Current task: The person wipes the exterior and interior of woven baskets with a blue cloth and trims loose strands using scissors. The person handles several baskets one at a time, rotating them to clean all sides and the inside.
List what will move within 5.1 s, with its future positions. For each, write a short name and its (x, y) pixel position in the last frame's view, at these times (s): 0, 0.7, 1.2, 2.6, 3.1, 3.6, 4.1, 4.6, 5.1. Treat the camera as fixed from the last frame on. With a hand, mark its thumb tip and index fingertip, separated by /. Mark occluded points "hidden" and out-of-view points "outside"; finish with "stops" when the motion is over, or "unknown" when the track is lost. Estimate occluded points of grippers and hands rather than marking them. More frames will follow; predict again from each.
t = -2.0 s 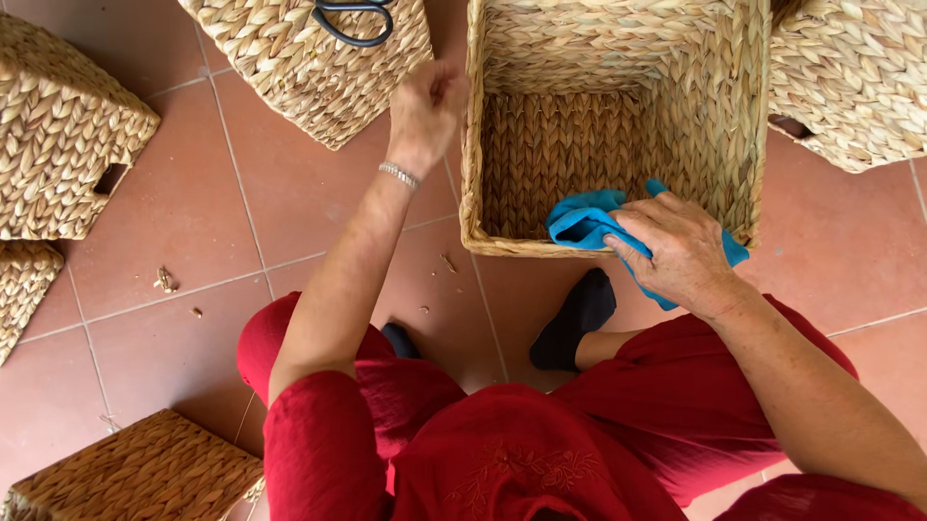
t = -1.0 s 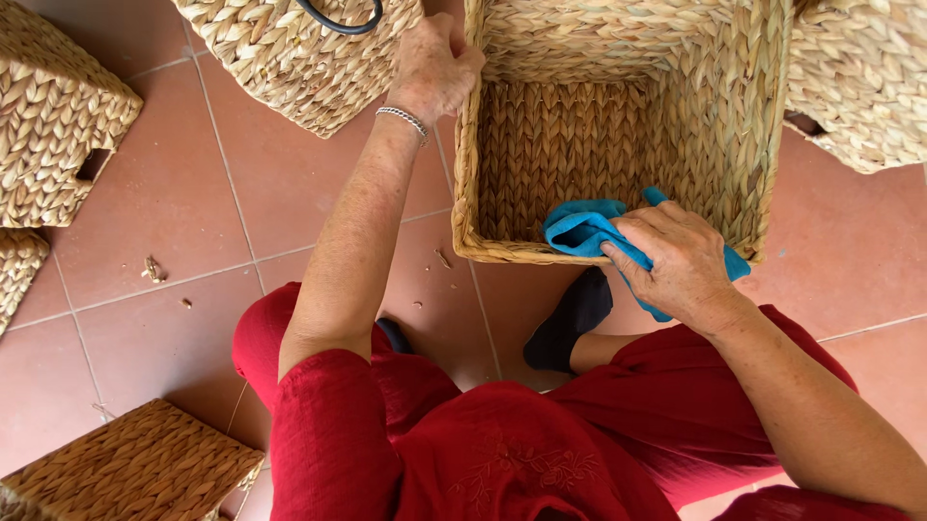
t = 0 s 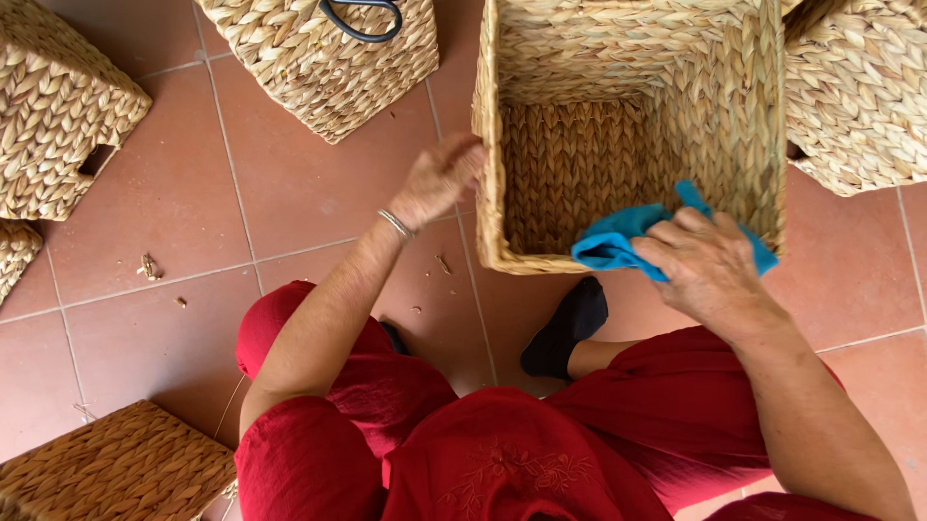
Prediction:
open rectangular woven basket: (629, 127) (612, 133) (556, 123) (546, 176) (556, 180) stops
blue cloth: (652, 239) (777, 141) (750, 107) hidden outside (405, 60) (242, 160) stops
black-handled scissors: (340, 9) (340, 9) (340, 9) (340, 9) (293, 2) (14, 10) (222, 152) (622, 280) (682, 339)
left hand: (483, 156)/(479, 140) (508, 181)/(495, 166) (523, 239)/(536, 226) (532, 246)/(554, 225) (353, 35)/(373, 45) (137, 73)/(144, 66) (326, 201)/(334, 176) (571, 305)/(583, 302) (639, 393)/(638, 382)
right hand: (652, 268)/(640, 254) (793, 201)/(783, 182) (805, 152)/(795, 124) unknown

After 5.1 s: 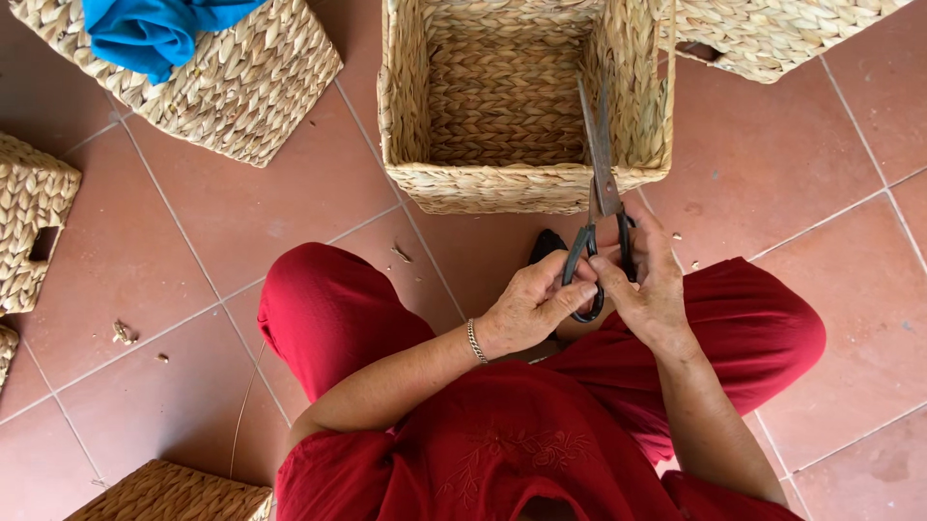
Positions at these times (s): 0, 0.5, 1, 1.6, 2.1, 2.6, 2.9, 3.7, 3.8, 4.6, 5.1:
open rectangular woven basket: (524, 72) (502, 75) (497, 69) (479, 58) (480, 63) (422, 59) (423, 57) (425, 43) (420, 38) (476, 44) (486, 45)
black-handled scissors: (605, 203) (613, 219) (521, 197) (500, 163) (513, 149) (610, 173) (625, 143) (573, 148) (573, 135) (699, 129) (681, 155)
left hand: (590, 289)/(589, 282) (472, 177)/(469, 160) (434, 178)/(390, 120) (425, 177)/(375, 119) (421, 178)/(378, 122) (417, 171)/(415, 165) (409, 172)/(417, 156) (397, 162)/(410, 148) (403, 157)/(410, 150) (556, 162)/(564, 144) (558, 159)/(565, 143)
right hand: (595, 259)/(627, 202) (611, 260)/(633, 212) (563, 229)/(544, 182) (537, 198)/(517, 153) (548, 188)/(534, 150) (636, 207)/(631, 157) (645, 193)/(648, 144) (601, 173)/(587, 142) (602, 165)/(589, 128) (666, 164)/(698, 126) (648, 188)/(679, 149)

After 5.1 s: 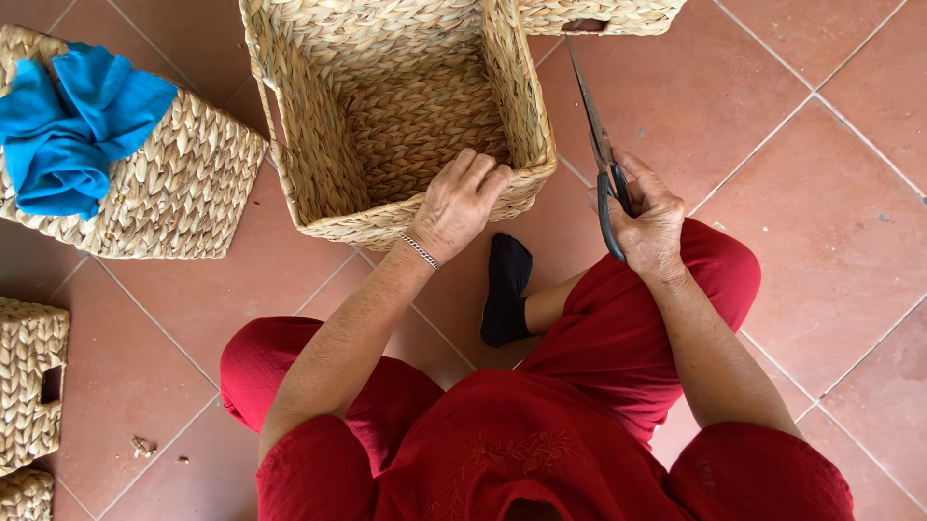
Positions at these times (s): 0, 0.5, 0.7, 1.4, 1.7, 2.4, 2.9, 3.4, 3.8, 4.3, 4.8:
open rectangular woven basket: (401, 101) (399, 69) (407, 63) (415, 54) (410, 54) (407, 53) (406, 49) (410, 47) (421, 45) (409, 47) (406, 45)
black-handled scissors: (604, 159) (601, 243) (592, 261) (570, 267) (568, 265) (568, 260) (567, 258) (571, 252) (541, 261) (530, 259) (531, 253)
left hand: (499, 184)/(501, 168) (497, 159)/(494, 149) (502, 161)/(494, 158) (510, 159)/(502, 156) (511, 160)/(504, 157) (510, 163)/(502, 160) (511, 163)/(502, 159) (510, 160)/(502, 157) (510, 160)/(504, 156) (501, 154)/(497, 152) (500, 151)/(494, 148)
right hand: (593, 193)/(615, 151) (600, 278)/(606, 235) (593, 290)/(591, 255) (597, 285)/(555, 296) (613, 274)/(542, 266) (620, 275)/(542, 269) (617, 270)/(542, 267) (623, 259)/(543, 266) (576, 274)/(513, 271) (557, 260)/(495, 270) (543, 264)/(510, 260)

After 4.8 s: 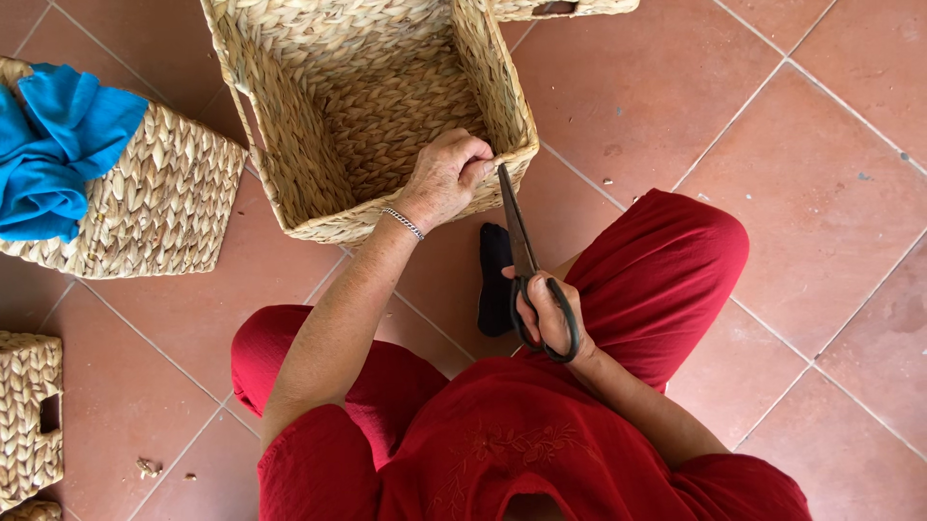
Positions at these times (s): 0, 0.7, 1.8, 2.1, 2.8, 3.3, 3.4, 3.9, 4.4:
open rectangular woven basket: (372, 95) (362, 94) (343, 118) (325, 156) (325, 156) (325, 156) (353, 205) (374, 243) (328, 251)
blue cloth: (56, 148) (56, 148) (56, 148) (56, 148) (63, 102) (198, 253) (292, 270) (308, 304) (274, 385)
black-handled scissors: (526, 268) (554, 263) (610, 250) (732, 238) (574, 263) stops
left hand: (491, 166)/(485, 164) (490, 165)/(487, 162) (495, 189)/(481, 170) (373, 190)/(367, 173) (106, 153)/(67, 138) (276, 219)/(233, 190) (357, 239)/(333, 203) (285, 273)/(271, 269) (313, 325)/(275, 313)
right hand: (540, 277)/(508, 274) (584, 257)/(537, 274) (641, 259)/(590, 251) (740, 233)/(730, 231) (648, 208)/(665, 215) (608, 152)/(620, 118) (573, 155)/(593, 107) (560, 168)/(580, 121) (520, 178)/(519, 141)

